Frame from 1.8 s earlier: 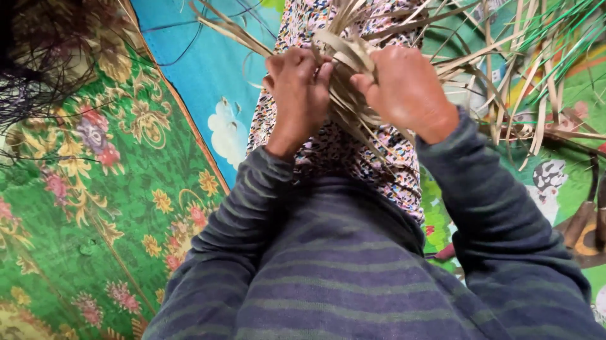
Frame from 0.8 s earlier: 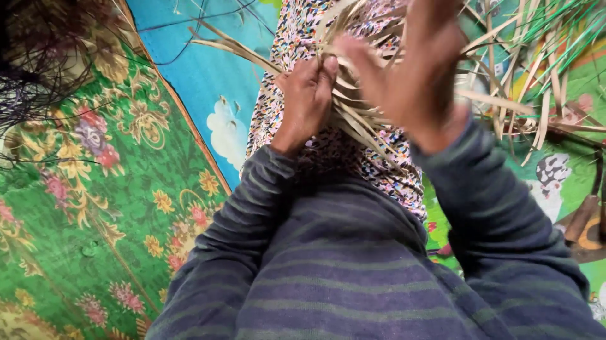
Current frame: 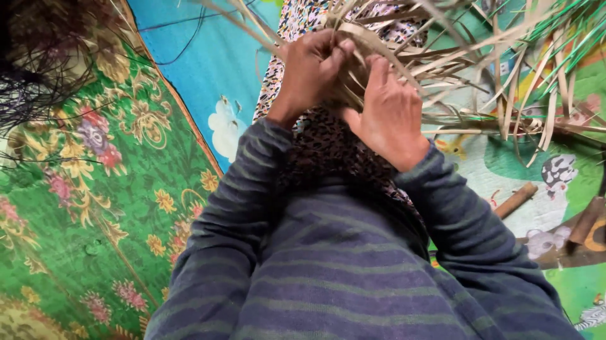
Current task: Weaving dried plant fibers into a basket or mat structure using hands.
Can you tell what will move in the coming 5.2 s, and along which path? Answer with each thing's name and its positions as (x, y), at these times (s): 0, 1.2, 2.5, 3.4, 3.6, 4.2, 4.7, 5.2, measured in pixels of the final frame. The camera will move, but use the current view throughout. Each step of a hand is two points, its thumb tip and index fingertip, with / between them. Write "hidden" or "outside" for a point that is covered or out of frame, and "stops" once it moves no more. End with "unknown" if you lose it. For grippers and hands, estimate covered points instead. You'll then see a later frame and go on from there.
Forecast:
partly woven straw basket with loose strips: (358, 55) (351, 52) (339, 52) (332, 54) (329, 51) (338, 58) (347, 58) (362, 57)
left hand: (348, 47)/(348, 55) (318, 72)/(323, 70) (319, 62)/(317, 53) (313, 69)/(313, 54) (318, 68)/(319, 57) (307, 71)/(313, 57) (330, 51)/(319, 65) (352, 57)/(350, 60)
right hand: (348, 107)/(375, 61) (350, 69)/(364, 91) (329, 65)/(343, 21) (306, 69)/(311, 53) (314, 71)/(320, 67) (336, 102)/(336, 99) (353, 141)/(348, 131) (401, 39)/(391, 24)

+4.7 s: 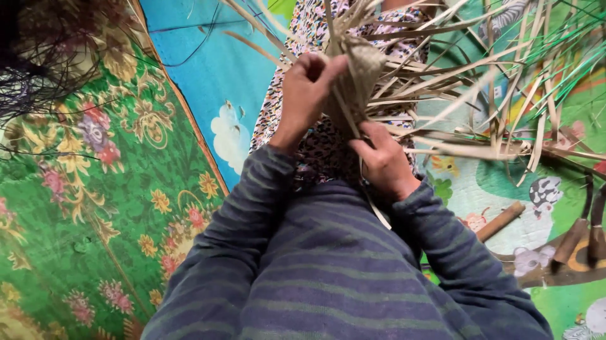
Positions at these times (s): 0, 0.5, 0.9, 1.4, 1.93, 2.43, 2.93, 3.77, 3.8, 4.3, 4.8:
partly woven straw basket with loose strips: (356, 71) (371, 71) (365, 70) (379, 68) (375, 60) (356, 68) (365, 64) (353, 68) (353, 68) (352, 75) (369, 67)
left hand: (341, 64)/(329, 76) (362, 71)/(360, 73) (362, 69)/(358, 71) (351, 60)/(350, 63) (343, 106)/(329, 109) unknown
right hand: (358, 151)/(353, 141) (410, 57)/(402, 42) (380, 41)/(393, 53) (299, 83)/(315, 90) (402, 63)/(426, 40) (316, 108)/(370, 35) (328, 79)/(386, 33) (331, 90)/(378, 39) (330, 89)/(379, 38) (350, 50)/(343, 33) (367, 32)/(376, 33)

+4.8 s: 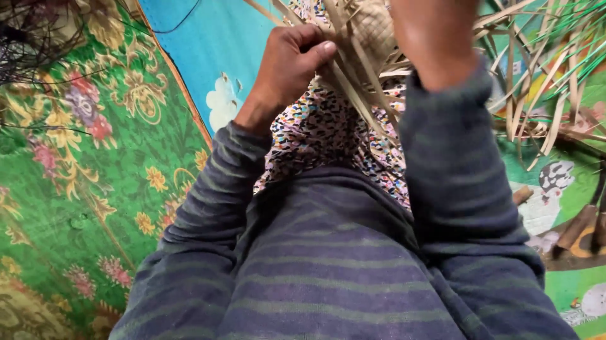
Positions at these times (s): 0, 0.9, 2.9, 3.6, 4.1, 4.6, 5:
partly woven straw basket with loose strips: (367, 36) (345, 46) (369, 46) (358, 43) (360, 47) (364, 45) (365, 38)
left hand: (330, 51)/(340, 46) (323, 54)/(326, 58) (343, 48)/(340, 43) (344, 57)/(347, 50) (342, 43)/(345, 42) (345, 45)/(341, 60) (341, 36)/(336, 62)
right hand: outside (326, 63)/(342, 59) outside (351, 76)/(356, 68) (370, 63)/(372, 64) (365, 52)/(360, 28) (371, 45)/(513, 24)

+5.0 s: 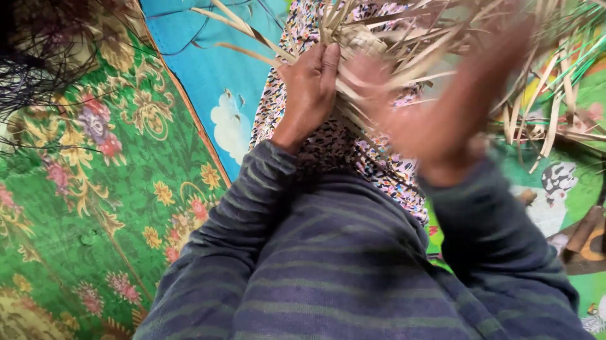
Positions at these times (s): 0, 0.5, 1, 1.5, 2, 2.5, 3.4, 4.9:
partly woven straw basket with loose strips: (358, 51) (355, 57) (349, 52) (359, 47) (360, 43) (360, 41) (360, 39) (346, 37)
left hand: (336, 50)/(332, 74) (335, 53)/(333, 68) (333, 47)/(334, 66) (344, 41)/(344, 53) (326, 15)/(325, 21) (313, 61)/(323, 49) (327, 50)/(318, 51) (330, 54)/(327, 44)
right hand: (363, 58)/(495, 36) (297, 131)/(321, 134) (301, 102)/(347, 32) (341, 77)/(369, 83) (346, 69)/(350, 80) (352, 61)/(354, 81) (345, 66)/(346, 75) (347, 47)/(334, 38)

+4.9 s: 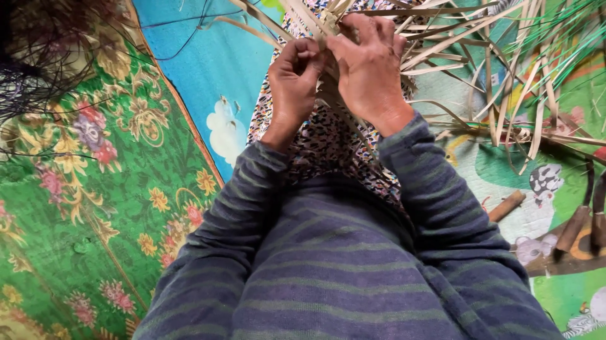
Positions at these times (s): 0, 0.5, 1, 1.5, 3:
partly woven straw basket with loose strips: (339, 42) (347, 44) (354, 42) (366, 30) (378, 53)
left hand: (323, 59)/(320, 49) (310, 56)/(304, 39) (315, 47)/(314, 55) (357, 34)/(344, 48) (350, 54)/(352, 62)
right hand: (340, 52)/(327, 43) (335, 83)/(344, 80) (351, 80)/(366, 69) (438, 106)/(432, 98) (303, 89)/(288, 83)

